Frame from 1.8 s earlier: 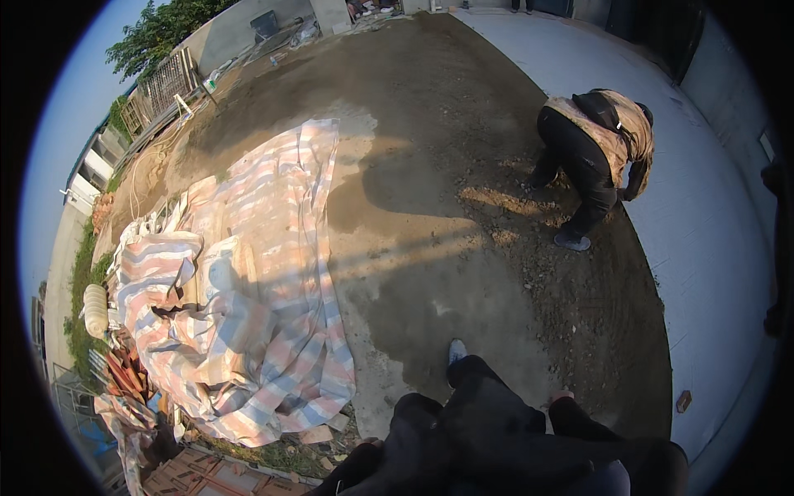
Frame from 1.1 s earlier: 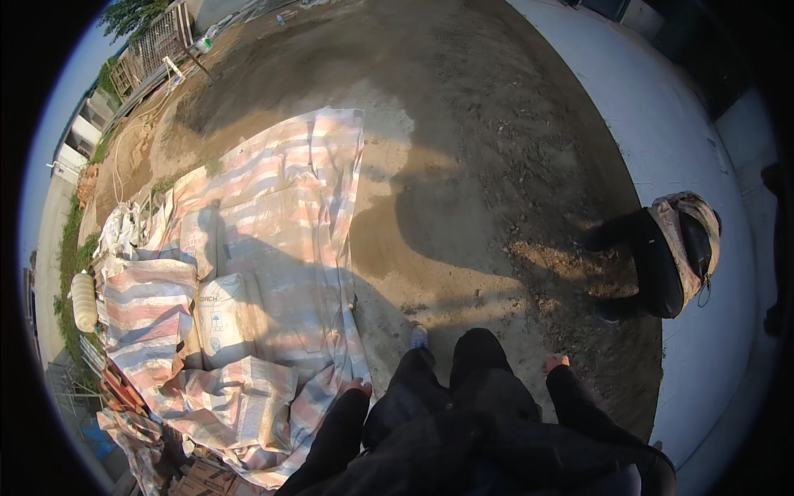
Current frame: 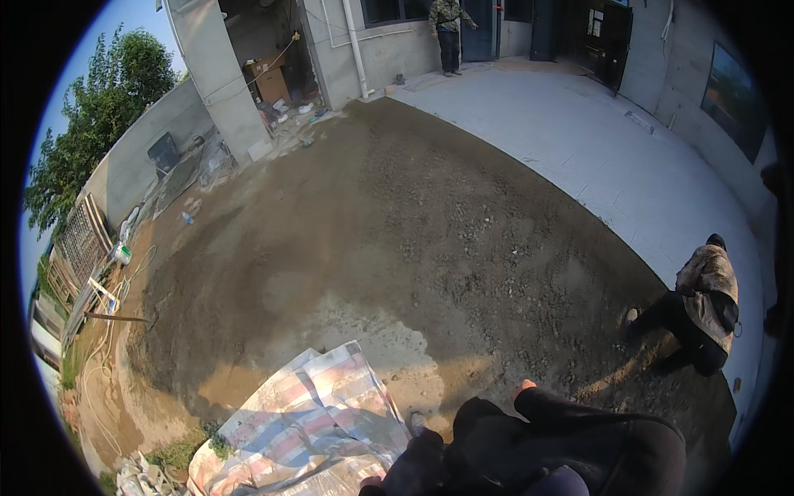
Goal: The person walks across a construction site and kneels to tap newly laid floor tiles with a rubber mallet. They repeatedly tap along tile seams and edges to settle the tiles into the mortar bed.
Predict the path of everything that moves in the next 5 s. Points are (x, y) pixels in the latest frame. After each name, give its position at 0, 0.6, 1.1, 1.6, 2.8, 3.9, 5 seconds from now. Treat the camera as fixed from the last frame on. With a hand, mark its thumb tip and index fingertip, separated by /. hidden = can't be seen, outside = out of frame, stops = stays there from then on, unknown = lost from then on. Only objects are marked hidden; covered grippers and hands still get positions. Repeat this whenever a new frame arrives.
left hand: (381, 468)/(382, 468) (329, 308)/(329, 316) (302, 246)/(301, 250) (291, 218)/(292, 224) (312, 161)/(310, 166) (393, 78)/(391, 79) (442, 93)/(441, 91)
right hand: (509, 389)/(519, 391) (453, 286)/(454, 294) (377, 205)/(383, 213) (366, 213)/(367, 220) (376, 148)/(380, 153) (422, 76)/(425, 77) (466, 100)/(468, 99)

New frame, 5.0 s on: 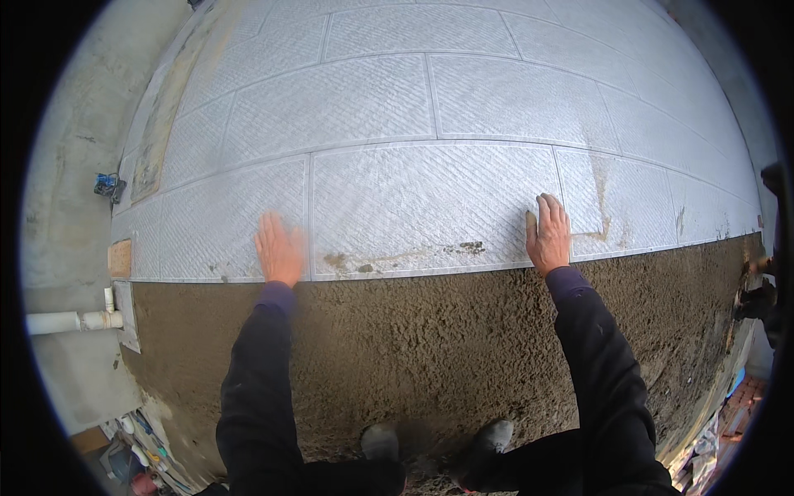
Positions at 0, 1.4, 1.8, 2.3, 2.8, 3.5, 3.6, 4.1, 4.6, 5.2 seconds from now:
left hand: (297, 234)/(272, 216) (334, 228)/(311, 203) (437, 313)/(442, 264) (542, 360)/(565, 314) (593, 302)/(605, 265) (629, 311)/(642, 278) (612, 262)/(620, 226) (598, 395)/(624, 363) (463, 261)/(440, 220) (414, 275)/(394, 237)
right hand: (532, 216)/(541, 198) (540, 185)/(550, 170) (575, 336)/(579, 314) (663, 409)/(663, 389) (676, 425)/(671, 413) (695, 435)/(685, 430) (696, 438)/(686, 433) unknown

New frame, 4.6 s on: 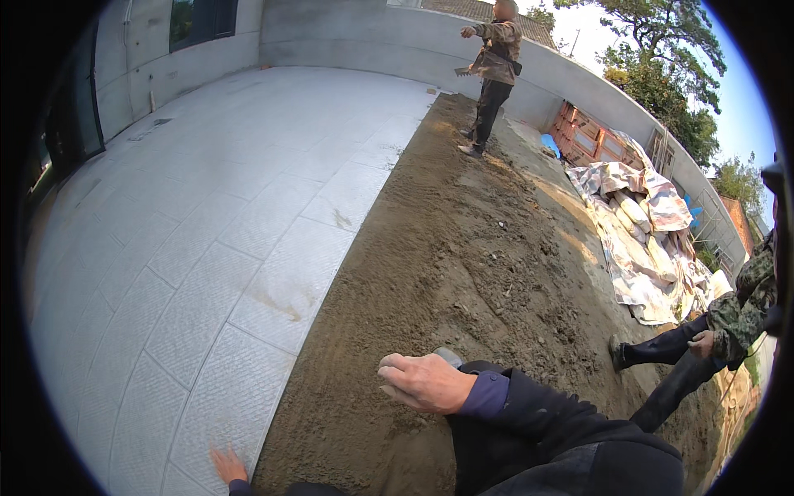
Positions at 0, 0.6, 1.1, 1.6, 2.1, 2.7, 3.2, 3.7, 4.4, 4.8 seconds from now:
left hand: (235, 447)/(215, 444) (243, 469)/(223, 465) (235, 480)/(212, 475) (229, 489)/(208, 481) (209, 464)/(190, 461) (189, 370)/(173, 371) (188, 358)/(173, 357) (187, 361)/(172, 359) (181, 377)/(164, 378) (151, 378)/(139, 381)
right hand: (388, 391)/(391, 377) (360, 442)/(347, 431) (347, 446)/(346, 436) (273, 411)/(282, 401) (225, 370)/(226, 364) (234, 281)/(232, 270) (229, 274)/(227, 264) (317, 229)/(325, 223) (192, 306)/(187, 295) (178, 315)/(174, 305)

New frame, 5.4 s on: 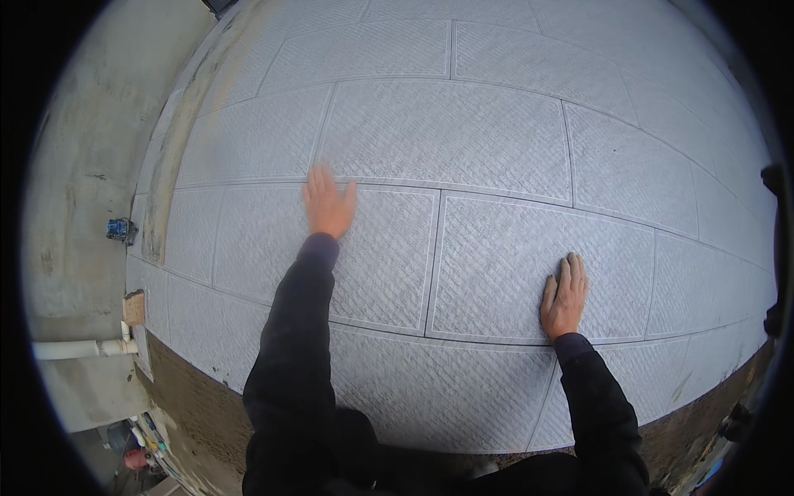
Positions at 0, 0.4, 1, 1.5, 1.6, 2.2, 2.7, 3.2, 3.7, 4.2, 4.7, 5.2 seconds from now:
left hand: (351, 183)/(322, 165) (343, 148)/(317, 132) (498, 382)/(471, 367) (491, 378)/(460, 361) (461, 343)/(426, 323) (349, 167)/(315, 157) (352, 164)/(321, 154) (470, 419)/(446, 399) (476, 479)/(456, 467) outside unknown
right hand: (553, 279)/(567, 258) (545, 248)/(558, 227) (621, 421)/(633, 409) (580, 386)/(594, 369) (576, 379)/(590, 360) (572, 339)/(583, 316) (578, 320)/(589, 297) (591, 356)/(604, 335) (569, 421)/(583, 407) outside unknown

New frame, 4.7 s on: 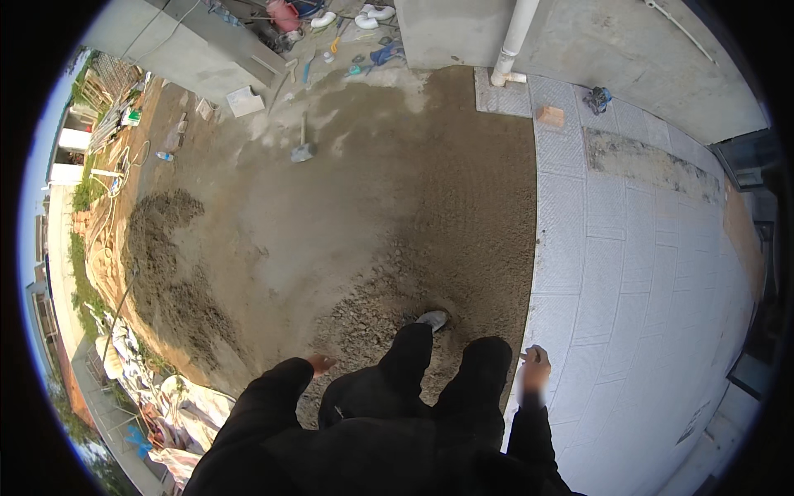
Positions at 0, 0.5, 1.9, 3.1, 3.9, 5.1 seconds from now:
gray rubber mallet with wooden handle: (301, 150) (301, 150) (292, 127) (311, 189) (383, 177) (619, 155)
left hand: (339, 361)/(330, 362) (270, 328)/(274, 328) (244, 144)/(245, 150) outside outside outside
right hand: (528, 353)/(530, 349) (456, 283)/(471, 290) (280, 105)/(290, 111) (306, 155)/(285, 161) (388, 132)/(368, 151) (636, 116)/(626, 131)

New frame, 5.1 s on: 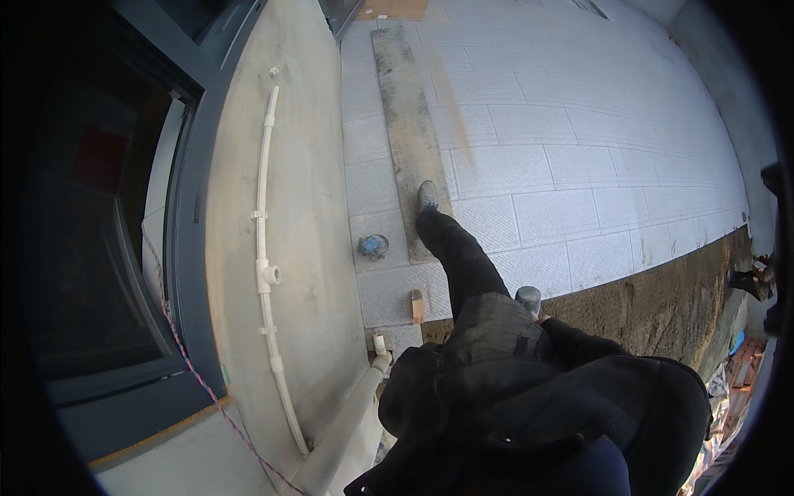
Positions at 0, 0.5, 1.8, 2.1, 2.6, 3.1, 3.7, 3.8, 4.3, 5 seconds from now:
gray rubber mallet with wooden handle: (528, 303) (506, 176) (480, 157) (478, 159) (475, 145) (483, 135) (494, 106) stops
left hand: (378, 414)/(380, 418) (383, 130)/(383, 139) (494, 95)/(501, 91) (500, 104)/(506, 99) (501, 103)/(507, 97) (498, 99)/(503, 94) stops
right hand: (520, 322)/(533, 327) (500, 178)/(514, 195) (471, 150)/(468, 158) (470, 153)/(469, 158) (470, 143)/(472, 147) (479, 136)/(481, 140) (493, 109)/(495, 115) stops

